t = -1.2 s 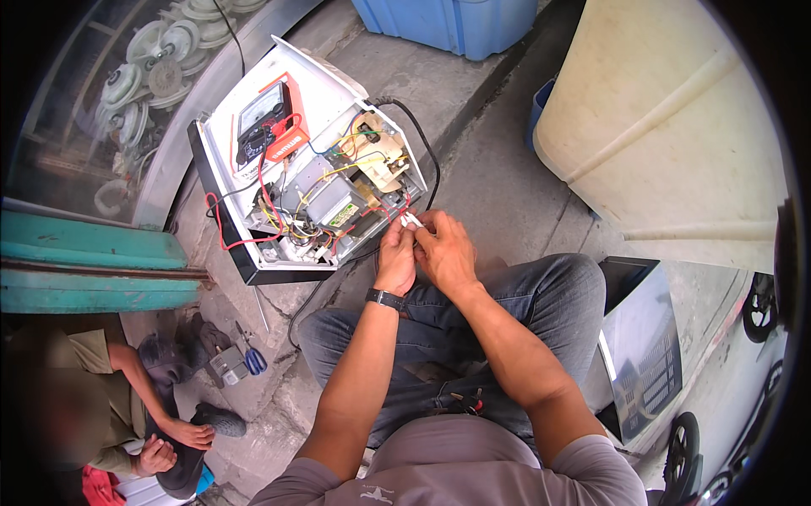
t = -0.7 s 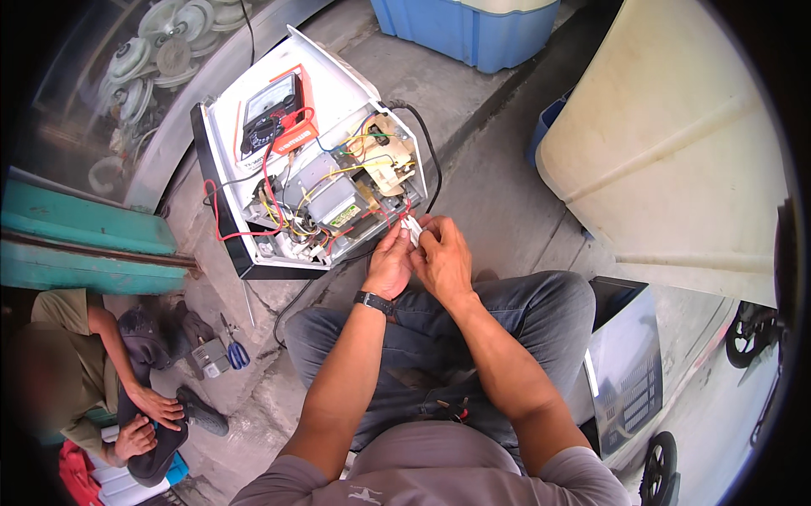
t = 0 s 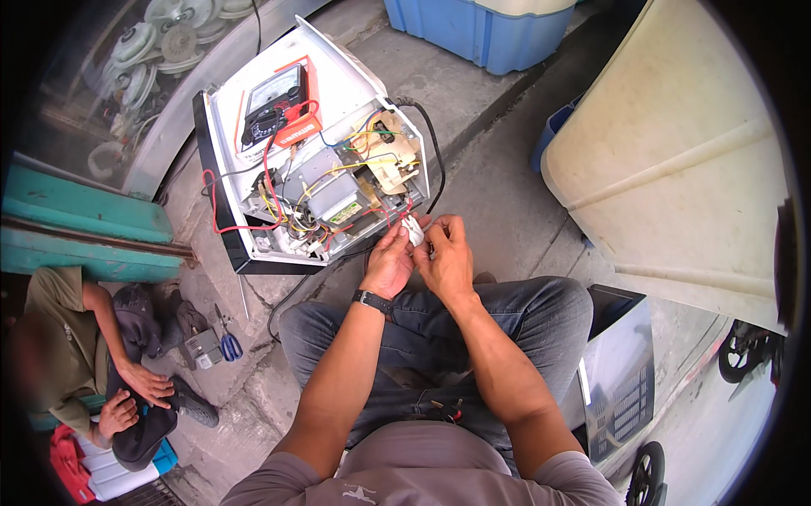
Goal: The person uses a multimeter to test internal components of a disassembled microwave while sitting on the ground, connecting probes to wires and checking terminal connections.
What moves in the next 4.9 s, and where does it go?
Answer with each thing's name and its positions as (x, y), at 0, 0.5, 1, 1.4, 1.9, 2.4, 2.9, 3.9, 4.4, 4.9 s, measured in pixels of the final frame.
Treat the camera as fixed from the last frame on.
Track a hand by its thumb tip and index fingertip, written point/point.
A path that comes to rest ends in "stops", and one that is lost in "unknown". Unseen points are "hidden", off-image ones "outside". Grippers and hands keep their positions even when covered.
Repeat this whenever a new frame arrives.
left hand: (405, 227)/(416, 213) (402, 229)/(414, 214) (404, 228)/(416, 215) (403, 228)/(414, 215) (413, 230)/(417, 218) (410, 233)/(416, 219) (411, 236)/(407, 218) (408, 238)/(400, 220) (408, 232)/(410, 219) (409, 228)/(417, 216)
right hand: (423, 244)/(431, 240) (423, 244)/(429, 241) (418, 251)/(425, 247) (418, 253)/(424, 247) (417, 251)/(420, 244) (416, 253)/(417, 243) (412, 227)/(413, 220) (409, 231)/(412, 224) (413, 223)/(416, 219) (425, 249)/(425, 237)

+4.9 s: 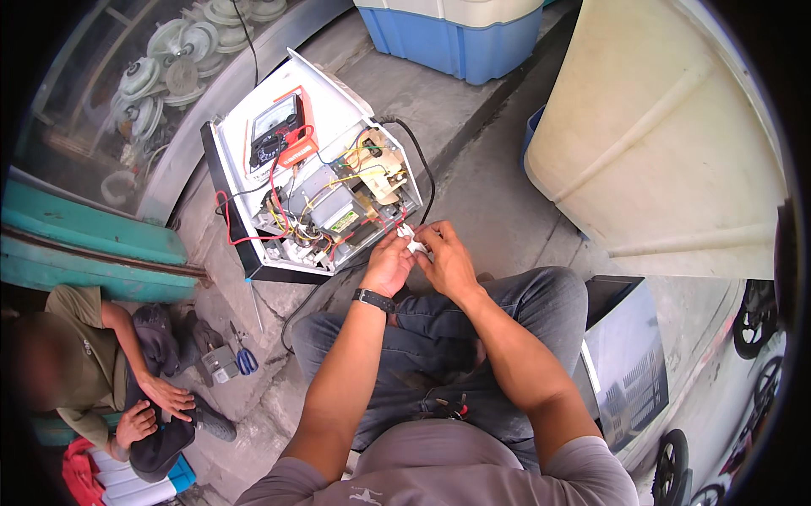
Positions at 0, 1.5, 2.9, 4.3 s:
white plastic fuse holder: (412, 240) (416, 241) (416, 239) (439, 289)
left hand: (406, 236)/(412, 224) (404, 232)/(413, 230) (408, 226)/(414, 227) (399, 276)/(400, 271)
right hand: (421, 253)/(420, 241) (427, 237)/(428, 235) (423, 247)/(423, 242) (425, 257)/(426, 252)

